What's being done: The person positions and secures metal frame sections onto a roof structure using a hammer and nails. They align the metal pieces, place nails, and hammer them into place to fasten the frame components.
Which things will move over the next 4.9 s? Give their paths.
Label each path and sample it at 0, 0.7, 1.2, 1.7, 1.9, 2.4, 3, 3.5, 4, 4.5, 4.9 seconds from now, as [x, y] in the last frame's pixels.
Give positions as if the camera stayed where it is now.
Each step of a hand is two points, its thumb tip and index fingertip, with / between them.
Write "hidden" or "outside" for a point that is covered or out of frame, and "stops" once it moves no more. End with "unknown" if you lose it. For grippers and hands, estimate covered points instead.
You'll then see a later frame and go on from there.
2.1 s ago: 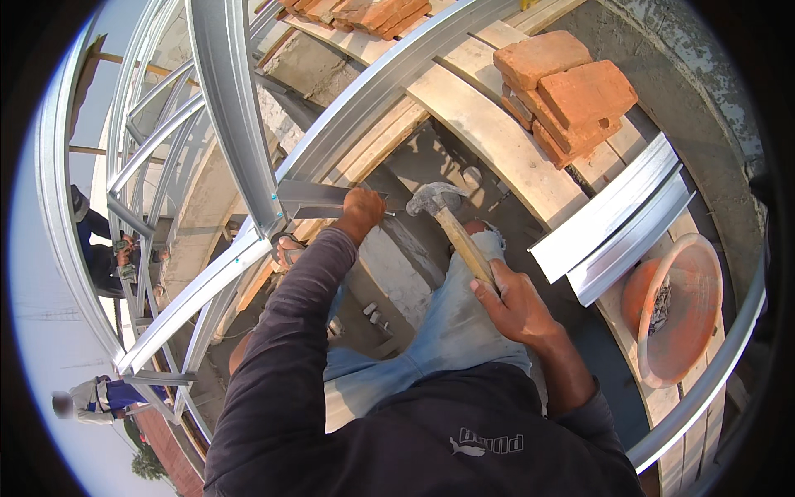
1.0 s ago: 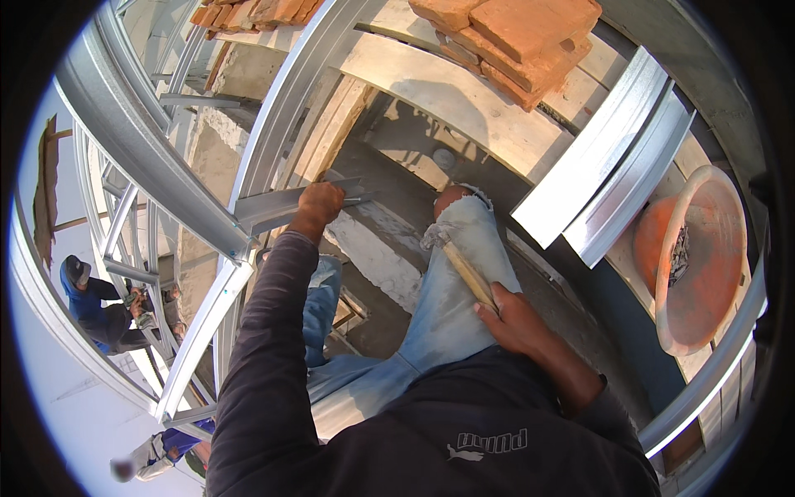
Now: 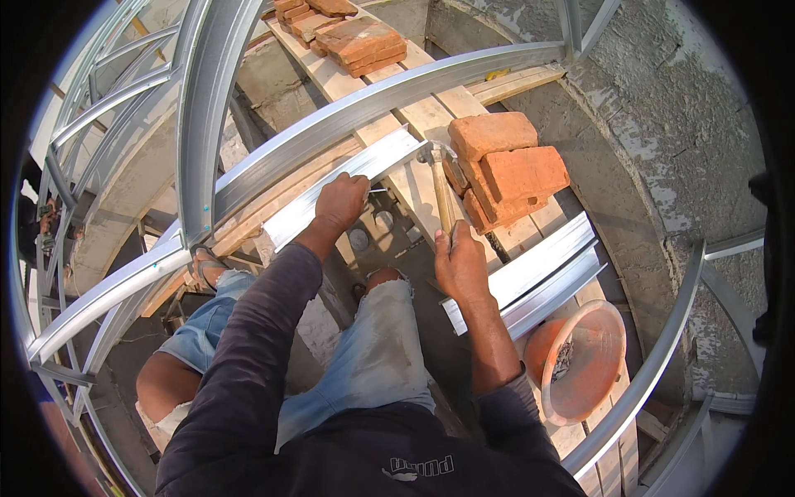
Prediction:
claw hammer with wooden handle: [442, 193] [426, 169] [425, 168] [428, 169] [426, 166] [448, 80] [427, 171] [421, 144] [429, 139] [422, 167] [424, 168]
steel nail: [376, 190] [380, 145] [388, 146] [392, 149] [396, 148] [393, 148] hidden hidden hidden hidden hidden
left hand: [364, 192]/[363, 190] [384, 147]/[379, 152] [393, 152]/[386, 153] [397, 155]/[389, 158] [399, 157]/[392, 160] [397, 156]/[392, 158] [401, 156]/[394, 157] [402, 157]/[397, 158] [401, 157]/[396, 159] [402, 154]/[396, 153] [396, 153]/[392, 152]
right hand: [439, 233]/[452, 238] [431, 198]/[444, 196] [430, 199]/[445, 196] [429, 200]/[443, 196] [430, 198]/[443, 196] [424, 146]/[436, 143] [432, 199]/[446, 201] [426, 179]/[441, 180] [432, 181]/[450, 187] [427, 196]/[441, 198] [428, 197]/[440, 200]

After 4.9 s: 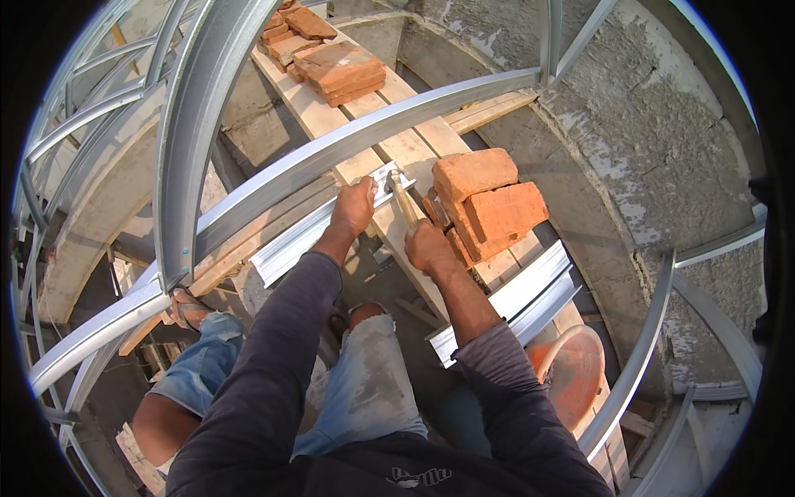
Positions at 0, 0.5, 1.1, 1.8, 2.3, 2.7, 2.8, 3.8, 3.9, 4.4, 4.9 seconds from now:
claw hammer with wooden handle: [405, 205] [406, 202] [433, 154] [423, 225] [397, 238] [408, 232] [411, 237] [442, 266] stops
short silver metal channel: [327, 224] [327, 222] [330, 223] [334, 219] [324, 221] [284, 256] [275, 260] [290, 268] [290, 266] [280, 257] [181, 217]
left hand: [376, 190]/[372, 188] [378, 189]/[373, 190] [378, 191]/[372, 193] [378, 203]/[375, 190] [342, 216]/[337, 201] [279, 226]/[278, 213] [265, 226]/[265, 215] [279, 232]/[281, 224] [275, 231]/[277, 223] [257, 224]/[262, 213] [145, 219]/[156, 191]
right hand: [409, 234]/[420, 236] [406, 230]/[419, 231] [411, 216]/[425, 218] [422, 252]/[433, 256] [419, 266]/[427, 253] [425, 265]/[428, 254] [427, 271]/[431, 260] [463, 289]/[469, 278] [490, 299]/[499, 295] [550, 368]/[550, 366] [551, 360]/[554, 361]

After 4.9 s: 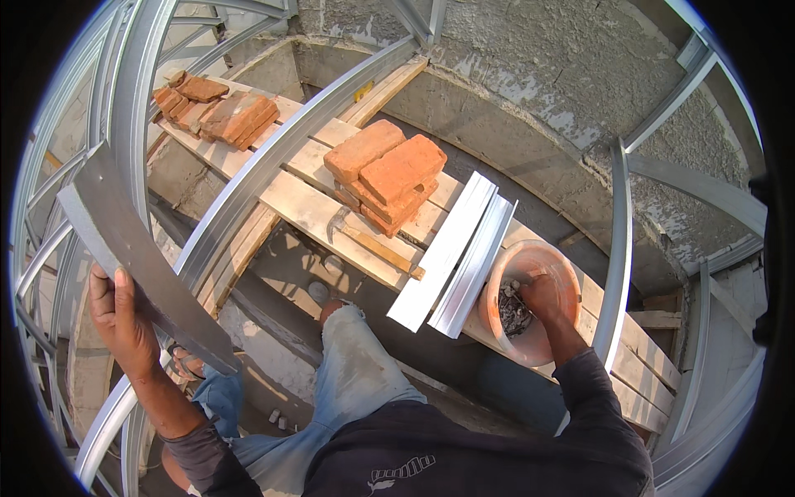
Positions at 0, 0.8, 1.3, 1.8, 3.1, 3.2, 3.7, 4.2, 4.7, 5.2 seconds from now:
claw hammer with wooden handle: [373, 246] [373, 246] [373, 246] [373, 246] [373, 246] [373, 246] [373, 246] [369, 241] [371, 243] [342, 240]
short silver metal channel: [139, 267] [208, 268] [152, 299] [159, 291] [155, 282] [153, 283] [119, 296] [204, 334] [195, 318] [207, 306]
steel nail: hidden [316, 243] hidden hidden hidden hidden [325, 254] [335, 256] [345, 259] [354, 261]
left hand: [118, 274]/[120, 256] [212, 263]/[202, 253] [120, 302]/[120, 286] [129, 305]/[129, 285] [142, 265]/[136, 256] [139, 268]/[135, 259] [104, 292]/[103, 279] [261, 297]/[260, 292] [255, 317]/[252, 317] [263, 317]/[260, 318]
right hand: [524, 288]/[529, 287] [302, 235]/[312, 241] [215, 204]/[216, 201] [259, 221]/[255, 217] [267, 187]/[268, 185] [264, 188]/[262, 186] [315, 249]/[316, 255] [364, 243]/[369, 234] [374, 261]/[376, 257] [347, 261]/[351, 260]

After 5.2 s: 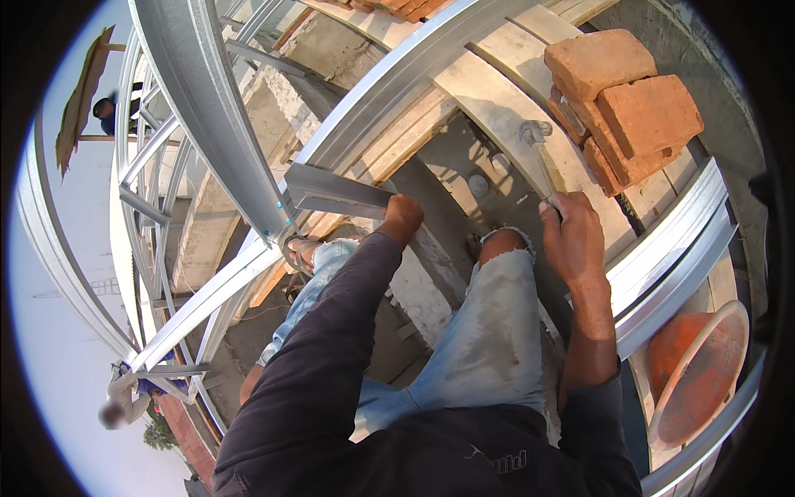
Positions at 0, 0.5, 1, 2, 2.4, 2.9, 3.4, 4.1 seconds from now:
claw hammer with wooden handle: [548, 176] [451, 226] [417, 201] [420, 226] [419, 230] [421, 229] [451, 214] [446, 230]
short silver metal channel: [345, 195] [329, 206] [320, 212] [326, 212] [321, 220] [314, 227] [320, 223] [322, 223]
steel nail: [554, 210] [444, 228] [431, 216] [409, 197] hidden hidden hidden hidden
left hand: [412, 220]/[408, 220] [390, 218]/[385, 217] [403, 210]/[394, 202] [399, 200]/[396, 198] [418, 198]/[414, 195] [406, 215]/[407, 207] [410, 206]/[410, 205] [411, 208]/[410, 205]
right hand: [546, 207]/[550, 204] [447, 204]/[438, 214] [407, 187]/[402, 191] [406, 217]/[410, 221] [403, 221]/[408, 225] [406, 218]/[408, 218] [447, 212]/[455, 202] [441, 225]/[449, 217]

